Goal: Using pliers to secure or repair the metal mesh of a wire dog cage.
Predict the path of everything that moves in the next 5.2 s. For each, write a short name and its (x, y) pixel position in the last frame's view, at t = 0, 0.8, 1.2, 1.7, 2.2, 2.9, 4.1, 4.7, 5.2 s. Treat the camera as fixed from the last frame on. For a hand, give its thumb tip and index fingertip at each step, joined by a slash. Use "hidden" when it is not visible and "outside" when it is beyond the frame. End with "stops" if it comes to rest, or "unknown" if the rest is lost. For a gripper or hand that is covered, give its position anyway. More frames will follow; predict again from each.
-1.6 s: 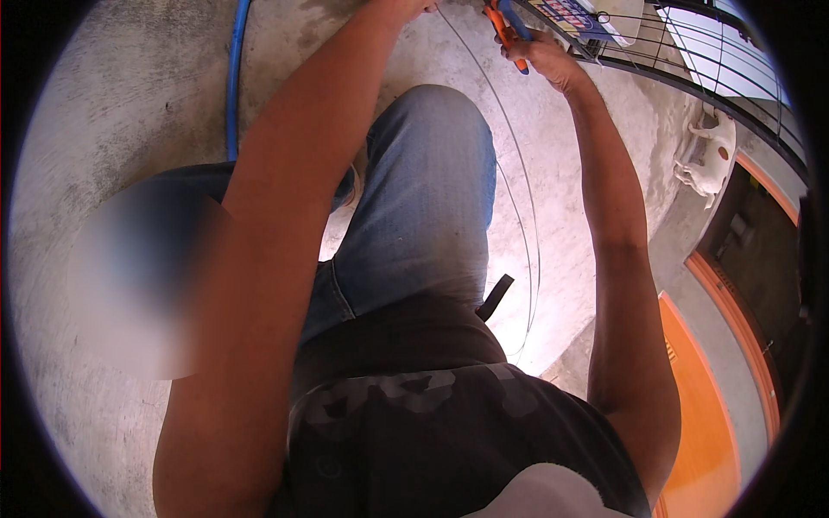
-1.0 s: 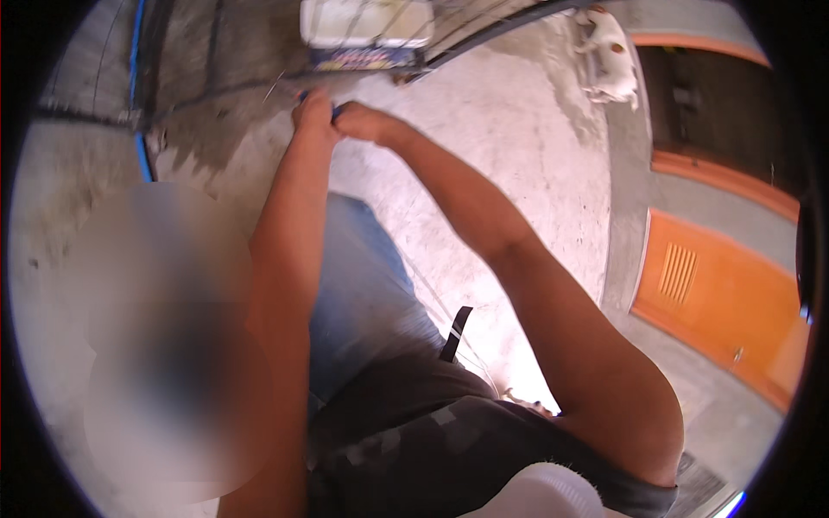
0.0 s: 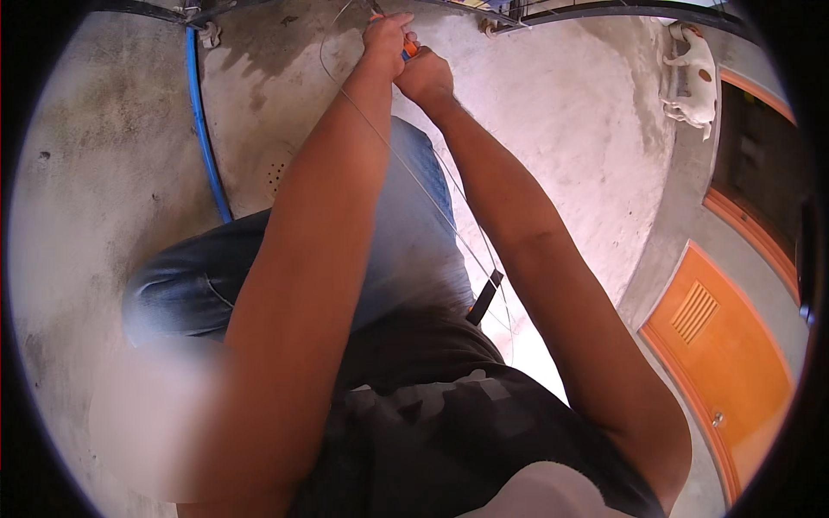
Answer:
orange and blue pliers: (403, 41) (384, 26) (389, 29) (406, 22) (394, 32) (381, 32) (409, 20) (401, 28) (476, 70)
long coil of thin wire: (434, 207) (420, 235) (420, 234) (444, 222) (448, 225) (429, 216) (498, 157) (561, 92) (563, 136)
left hand: (406, 18)/(399, 21) (329, 22)/(338, 18) (333, 42)/(341, 37) (350, 50)/(351, 42) (343, 50)/(346, 44) (331, 45)/(342, 45) (349, 60)/(346, 60) (387, 120)/(375, 135) (360, 53)/(374, 55)
right hand: (390, 62)/(414, 61) (405, 56)/(409, 40) (404, 54)/(421, 51) (432, 43)/(442, 31) (407, 56)/(413, 66) (401, 55)/(404, 66) (431, 45)/(432, 31) (425, 40)/(430, 29) (468, 71)/(463, 65)

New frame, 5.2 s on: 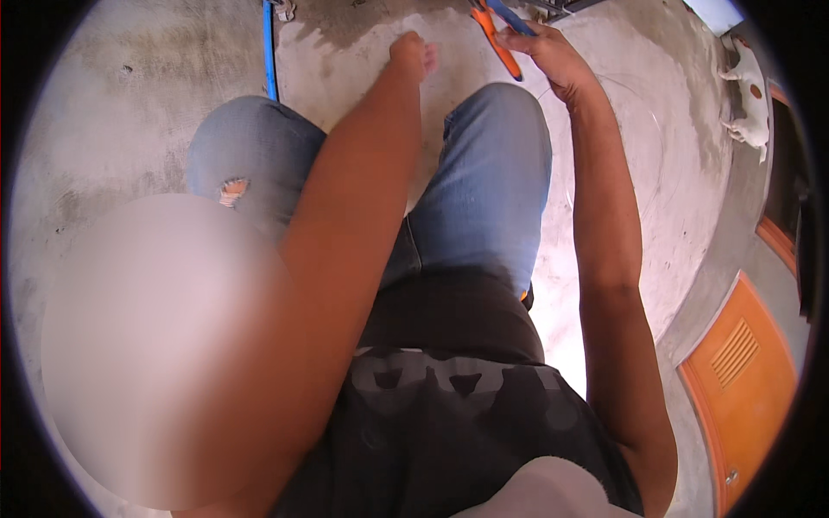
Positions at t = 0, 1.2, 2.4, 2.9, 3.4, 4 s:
orange and blue pliers: (497, 26) (391, 2) (409, 62) (399, 84) stops
left hand: (407, 33)/(422, 37) outside outside outside outside outside
right hand: (499, 38)/(498, 36) (437, 26)/(429, 37) (428, 87)/(437, 82) outside outside outside

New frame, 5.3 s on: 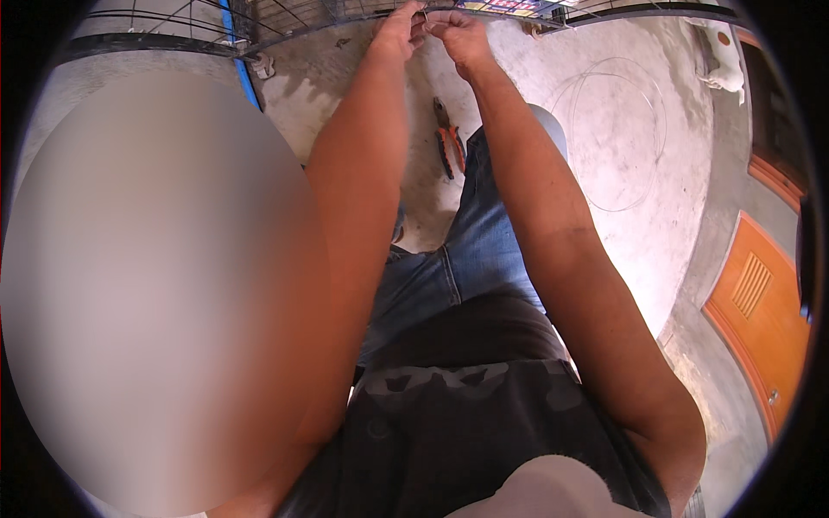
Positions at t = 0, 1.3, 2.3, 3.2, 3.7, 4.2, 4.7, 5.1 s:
left hand: (419, 4)/(419, 9) (420, 3)/(424, 11) outside/(410, 5) (396, 5)/(406, 8) (416, 6)/(425, 13) (412, 4)/(415, 12) (433, 3)/(434, 8) (410, 9)/(411, 14)
right hand: (427, 26)/(426, 19) (426, 13)/(430, 13) (415, 14)/(418, 16) (417, 11)/(417, 19) (428, 12)/(429, 18) (429, 19)/(420, 26) (439, 12)/(427, 12) (426, 18)/(421, 18)

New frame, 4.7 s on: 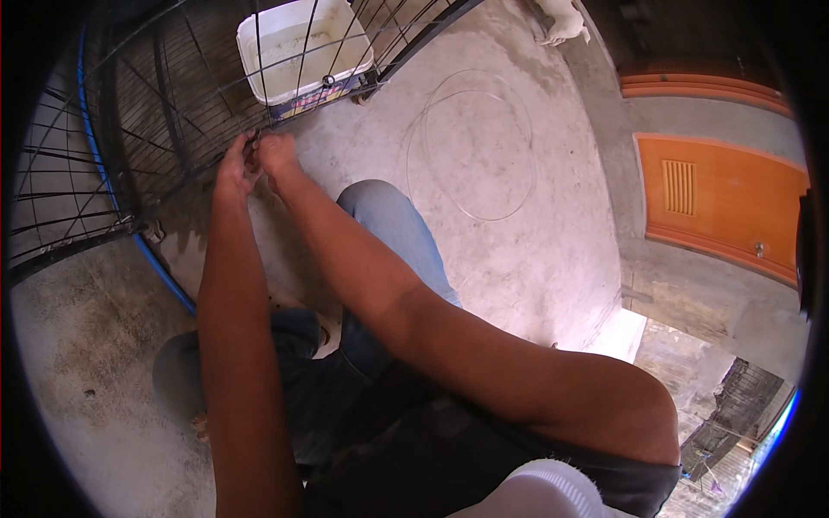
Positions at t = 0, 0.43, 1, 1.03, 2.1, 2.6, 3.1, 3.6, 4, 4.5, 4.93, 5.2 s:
orange and blue pliers: (286, 265) (286, 265) (286, 265) (286, 265) (260, 192) (279, 210) (278, 204) (278, 194) (273, 194) stops
left hand: (250, 131)/(254, 134) (234, 148)/(238, 150) (223, 146)/(230, 148) (226, 144)/(231, 146) (230, 135)/(232, 143) (231, 133)/(231, 140) (234, 132)/(238, 138) stops
right hand: (257, 138)/(249, 142) (249, 150)/(244, 153) (272, 220)/(290, 196) (277, 225)/(295, 201) (273, 152)/(263, 160) (286, 213)/(287, 203) (286, 215)/(272, 201) (287, 204)/(280, 189) (283, 206)/(279, 192) (280, 196)/(286, 189) (283, 198)/(280, 185) (277, 199)/(274, 184)

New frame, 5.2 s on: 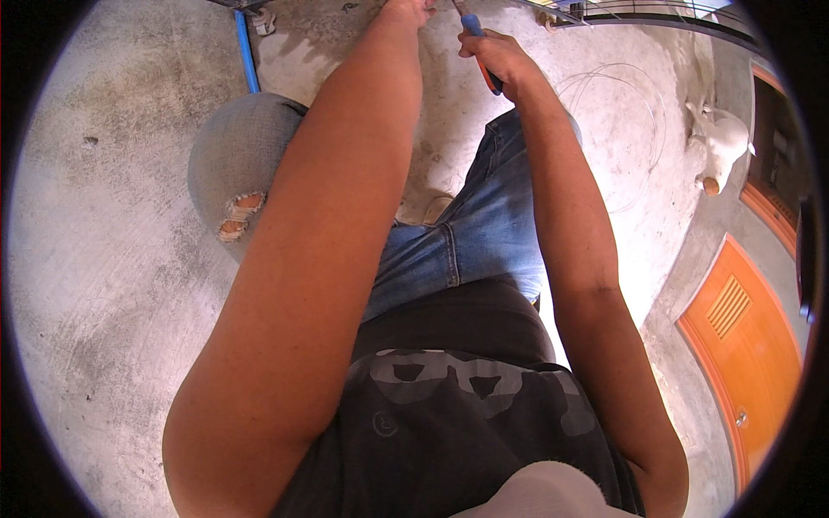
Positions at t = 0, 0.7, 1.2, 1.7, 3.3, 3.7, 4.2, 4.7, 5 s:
orange and blue pliers: (475, 35) (461, 30) (466, 43) (450, 39) (459, 41) (471, 44) (460, 44) (453, 38) (448, 38)
left hand: outside outside outside outside (477, 7)/(475, 18) (501, 15)/(489, 34) (479, 10)/(471, 22) (473, 5)/(471, 28) (477, 12)/(476, 23)
right hand: (460, 49)/(458, 38) (457, 53)/(491, 45) (458, 47)/(455, 55) (458, 30)/(437, 27) (439, 80)/(463, 71) (466, 43)/(451, 50) (449, 75)/(458, 73) (446, 49)/(434, 56) (450, 44)/(434, 53)

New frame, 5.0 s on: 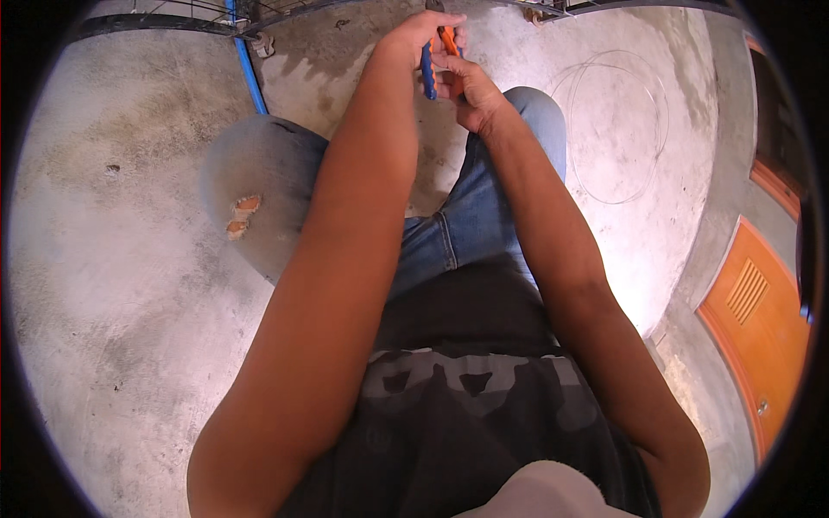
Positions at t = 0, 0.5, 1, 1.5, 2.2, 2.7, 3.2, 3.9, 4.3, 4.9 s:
orange and blue pliers: (438, 45) (449, 44) (443, 44) (464, 40) (461, 44) (468, 42) (500, 35) (471, 57) (464, 41) (492, 49)
left hand: (463, 16)/(464, 27) (462, 25)/(446, 33) (455, 8)/(458, 18) (463, 8)/(467, 20) (487, 25)/(483, 40) (484, 35)/(473, 41) (503, 11)/(484, 26) (490, 55)/(467, 56) (400, 30)/(392, 28) (444, 4)/(444, 15)
right hand: (439, 51)/(425, 61) (434, 78)/(446, 89) (431, 60)/(428, 70) (453, 73)/(467, 72) (460, 63)/(463, 60) (472, 78)/(498, 62) (517, 67)/(515, 69) (477, 88)/(473, 83) (449, 52)/(461, 61) (488, 61)/(486, 85)

